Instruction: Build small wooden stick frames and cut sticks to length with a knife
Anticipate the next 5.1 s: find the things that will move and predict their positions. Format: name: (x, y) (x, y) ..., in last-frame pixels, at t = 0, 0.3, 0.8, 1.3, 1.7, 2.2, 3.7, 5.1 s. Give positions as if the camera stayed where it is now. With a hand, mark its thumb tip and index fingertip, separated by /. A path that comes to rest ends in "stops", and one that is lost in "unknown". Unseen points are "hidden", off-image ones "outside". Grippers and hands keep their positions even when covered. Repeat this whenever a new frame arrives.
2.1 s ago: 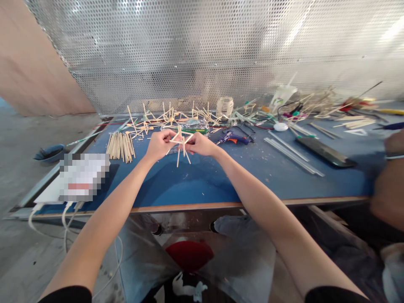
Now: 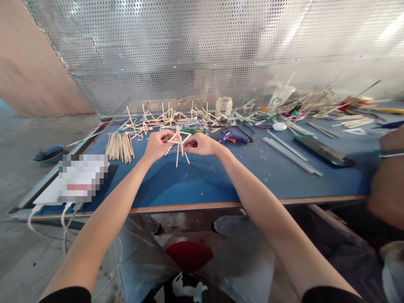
right hand: (183, 151)/(183, 152) (182, 151)/(183, 152) (178, 147)/(182, 152) (178, 147)/(184, 151) (178, 147)/(183, 151) (179, 145)/(179, 145) (186, 136)/(175, 125) (185, 135)/(174, 125)

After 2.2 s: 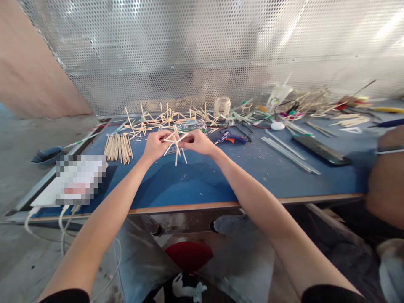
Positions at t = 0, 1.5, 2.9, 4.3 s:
left hand: (177, 138)/(176, 141) (177, 137)/(178, 138) (179, 137)/(178, 132) (178, 135)/(178, 133)
right hand: (177, 146)/(178, 146) (184, 136)/(173, 126) (183, 135)/(173, 125) (186, 139)/(181, 139)

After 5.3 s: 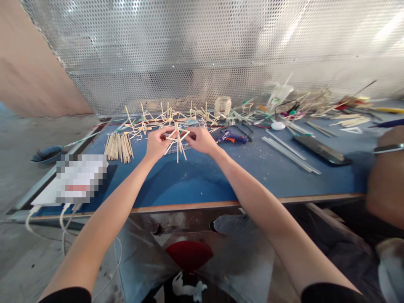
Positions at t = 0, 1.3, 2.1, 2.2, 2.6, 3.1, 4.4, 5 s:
blue hot glue gun: (230, 137) (230, 137) (230, 137) (230, 137) (230, 137) (230, 137) hidden (215, 144)
right hand: (187, 138)/(183, 138) (185, 153)/(184, 153) (187, 153)/(186, 154) (187, 153)/(186, 154) (186, 152)/(185, 152) (184, 144)/(183, 140) unknown

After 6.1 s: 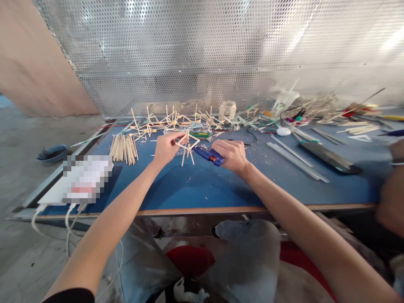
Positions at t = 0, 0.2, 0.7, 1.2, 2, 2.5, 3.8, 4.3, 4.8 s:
blue hot glue gun: (210, 156) (210, 155) (210, 156) (209, 156) (210, 155) (216, 150) (226, 145) (241, 151) (241, 151)
right hand: (212, 152)/(212, 153) (211, 152)/(212, 153) (210, 153)/(211, 153) (210, 153)/(212, 154) (211, 152)/(212, 154) (216, 151)/(218, 151) (221, 151)/(227, 149) (219, 134)/(218, 130) (199, 134)/(198, 137)

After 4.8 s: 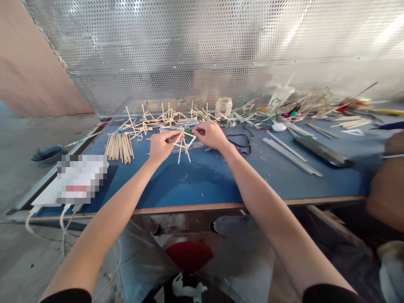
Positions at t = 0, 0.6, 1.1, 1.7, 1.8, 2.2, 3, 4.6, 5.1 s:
right hand: (195, 132)/(194, 134) (189, 137)/(187, 139) (188, 138)/(187, 138) (189, 137)/(187, 138) (189, 137)/(187, 138) (189, 137)/(187, 138) (186, 150)/(185, 152) unknown

